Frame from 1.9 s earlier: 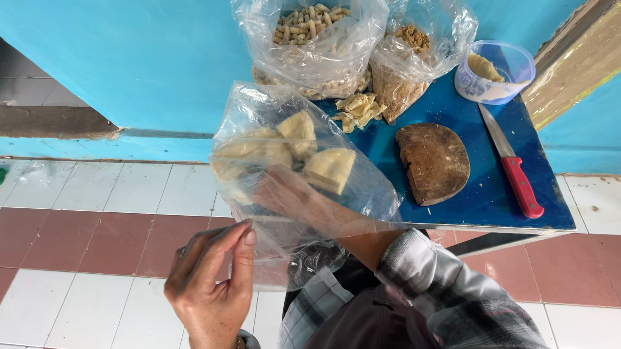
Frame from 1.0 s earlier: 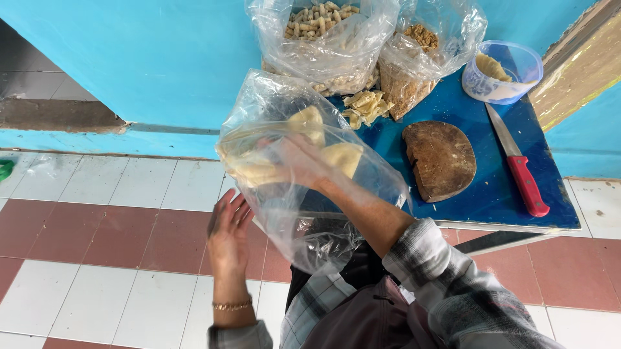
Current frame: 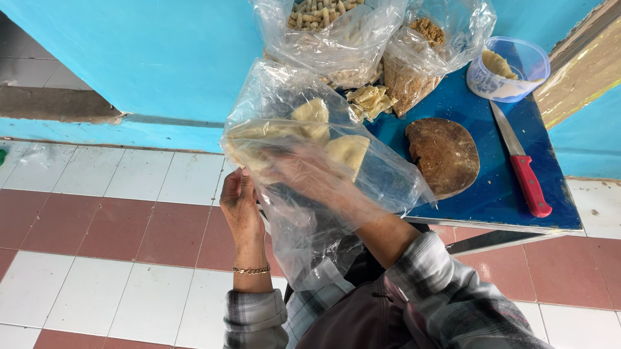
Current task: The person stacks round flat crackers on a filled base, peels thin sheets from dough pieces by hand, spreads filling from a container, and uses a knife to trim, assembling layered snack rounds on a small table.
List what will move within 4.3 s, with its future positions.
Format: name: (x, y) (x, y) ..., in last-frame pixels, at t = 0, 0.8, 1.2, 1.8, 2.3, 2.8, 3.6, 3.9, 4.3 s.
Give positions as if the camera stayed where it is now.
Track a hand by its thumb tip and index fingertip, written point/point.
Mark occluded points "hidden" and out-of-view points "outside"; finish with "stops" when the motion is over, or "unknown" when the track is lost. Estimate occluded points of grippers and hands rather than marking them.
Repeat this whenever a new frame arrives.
thick stack of round wrappers: (262, 150) (271, 149) (278, 171) (286, 194) (437, 286) (368, 261) (364, 269) (366, 261) (372, 251)
thin stack of round wrappers: hidden hidden hidden hidden hidden (401, 251) (467, 133) (433, 157) (436, 161)
left hand: (247, 166)/(250, 169) (254, 164)/(262, 168) (238, 160)/(248, 156) (237, 172)/(245, 167) (277, 275)/(273, 261) (375, 292)/(378, 257) (329, 292)/(345, 246) (319, 272)/(352, 248) (339, 269)/(369, 249)
right hand: (266, 176)/(258, 147) (290, 163)/(271, 144) (307, 187)/(299, 174) (304, 204)/(302, 177) (459, 278)/(474, 248) (405, 272)/(413, 241) (473, 161)/(477, 139) (435, 190)/(442, 157) (360, 306)/(379, 235)

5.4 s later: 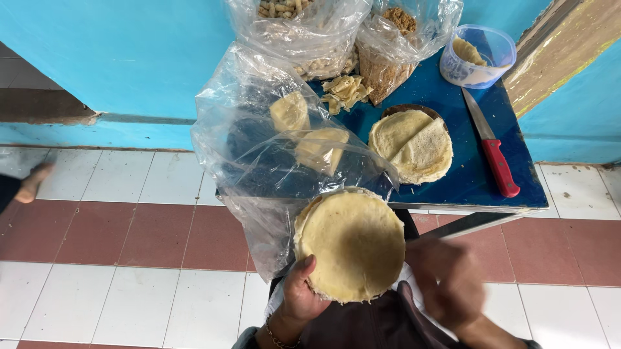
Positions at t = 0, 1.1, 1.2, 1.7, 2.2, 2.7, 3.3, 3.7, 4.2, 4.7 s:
clear plastic wrapper bag: (281, 160) (276, 169) (275, 166) (275, 162) (257, 150) (249, 162) stops
thick stack of round wrappers: (349, 245) (262, 177) (251, 160) (239, 124) stops
thin stack of round wrappers: (411, 146) (411, 146) (411, 146) (411, 146) (411, 146) (404, 143) (406, 138) (374, 132) stops
round wooden cutting board: (411, 110) (411, 110) (411, 110) (411, 110) (411, 110) (411, 110) (411, 110) (427, 150) (447, 140) (447, 140)
left hand: (310, 258)/(336, 236) (281, 266)/(262, 260) (284, 269)/(268, 266) (353, 193)/(341, 151) (294, 170)/(289, 126) (388, 174)/(384, 153) (391, 139)/(379, 121) (352, 117)/(343, 104) (354, 114)/(356, 92) (357, 142)/(354, 142)
right hand: (398, 263)/(416, 254) (286, 173)/(281, 165) (267, 154)/(257, 144) (279, 222)/(270, 197) (331, 223)/(334, 202) (407, 167)/(401, 144) (422, 116)/(428, 105) (431, 144)/(440, 118) (369, 172)/(372, 154) (375, 138)/(377, 131)

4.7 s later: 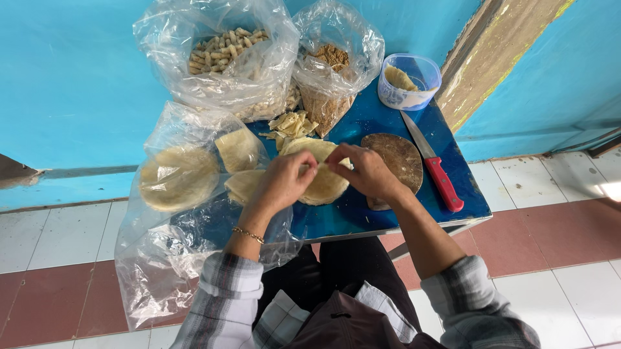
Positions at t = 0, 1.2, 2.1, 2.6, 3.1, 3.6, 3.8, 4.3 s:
single round wrapper: (320, 165) (312, 170) (325, 196) (390, 231) (392, 175) (388, 175) (398, 172) (398, 172)
left hand: (314, 173)/(311, 173) (296, 163)/(299, 155) (328, 199)/(329, 189) (381, 212)/(381, 206) (379, 146)/(374, 142) (368, 165)/(363, 146) (339, 215)/(340, 199) (312, 234)/(312, 206)
right hand: (330, 168)/(331, 160) (320, 170)/(319, 160) (351, 203)/(357, 177) (398, 209)/(398, 202) (387, 138)/(390, 133) (385, 143)/(390, 131) (344, 174)/(345, 162) (315, 194)/(318, 188)

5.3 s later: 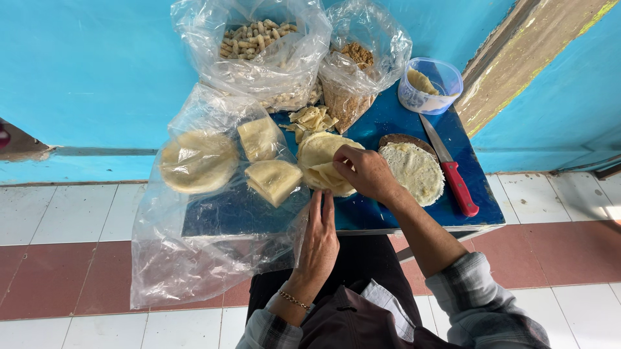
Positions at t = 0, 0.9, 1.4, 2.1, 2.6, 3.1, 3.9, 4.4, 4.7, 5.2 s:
thin stack of round wrappers: (328, 165) (334, 166) (338, 174) (330, 184) (330, 202) (331, 204) (340, 211) (343, 212) (349, 215) (346, 194)
left hand: (325, 222)/(325, 191) (343, 227)/(342, 204) (348, 125)/(356, 116) (325, 198)/(330, 199) (314, 225)/(326, 223) (318, 230)/(328, 226) (337, 242)/(332, 230) (341, 240)/(329, 212) (339, 244)/(337, 215) (335, 209)/(331, 194)
right hand: (334, 166)/(339, 163) (351, 145)/(355, 138) (325, 155)/(345, 129) (330, 211)/(335, 197) (324, 237)/(332, 221) (333, 226)/(339, 219) (340, 237)/(346, 234) (345, 239)/(355, 221) (358, 228)/(365, 224) (348, 212)/(358, 193)

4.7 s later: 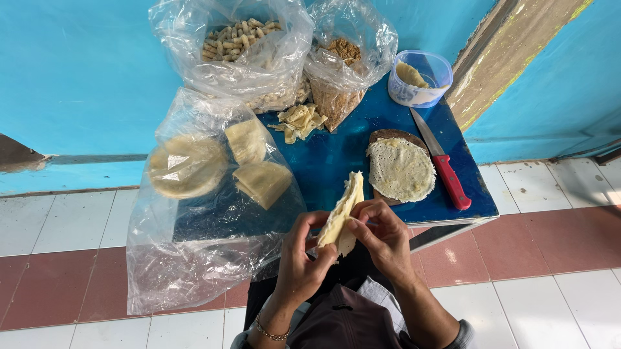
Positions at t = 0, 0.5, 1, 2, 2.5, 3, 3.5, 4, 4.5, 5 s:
thin stack of round wrappers: (343, 213) (338, 192) (317, 190) (296, 196) (275, 178) (282, 181) stops
single round wrapper: hidden hidden (336, 179) (346, 197) (417, 166) (413, 103) (393, 161) (396, 169) stops
left hand: (333, 243)/(330, 214) (327, 208)/(323, 194) (302, 208)/(299, 197) (274, 198)/(281, 186) (251, 168)/(254, 163) (278, 175)/(248, 152) (371, 208)/(368, 190) (367, 183)/(366, 172) (369, 173)/(365, 165) (369, 173)/(365, 165)
right hand: (352, 226)/(359, 222) (342, 211)/(351, 191) (322, 189)/(333, 173) (357, 180)/(361, 175) (417, 142)/(417, 142) (407, 121)/(410, 114) (387, 185)/(387, 172) (410, 208)/(415, 192) (424, 173)/(432, 176) (422, 172)/(430, 173)

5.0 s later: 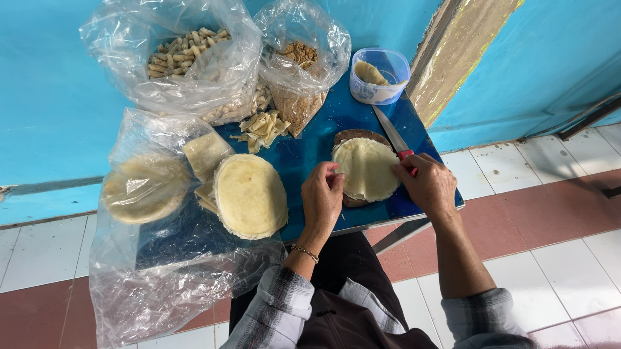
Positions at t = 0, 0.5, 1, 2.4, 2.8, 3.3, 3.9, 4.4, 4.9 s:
thin stack of round wrappers: (250, 196) (250, 196) (260, 195) (287, 206) (293, 208) (295, 211) (295, 211) (300, 208) (295, 208)
left hand: (341, 174)/(337, 167) (354, 188)/(353, 176) (242, 230)/(233, 220) (268, 219)/(268, 222) (282, 222)/(279, 227) (288, 226)/(285, 224) (295, 229)/(282, 230) (290, 231)/(286, 231) (283, 209)/(267, 192)
right hand: (394, 168)/(402, 168) (378, 179)/(377, 167) (279, 232)/(276, 219) (285, 224)/(286, 215) (293, 236)/(299, 220) (301, 233)/(302, 222) (311, 222)/(311, 218) (304, 218)/(313, 219) (307, 205)/(307, 187)

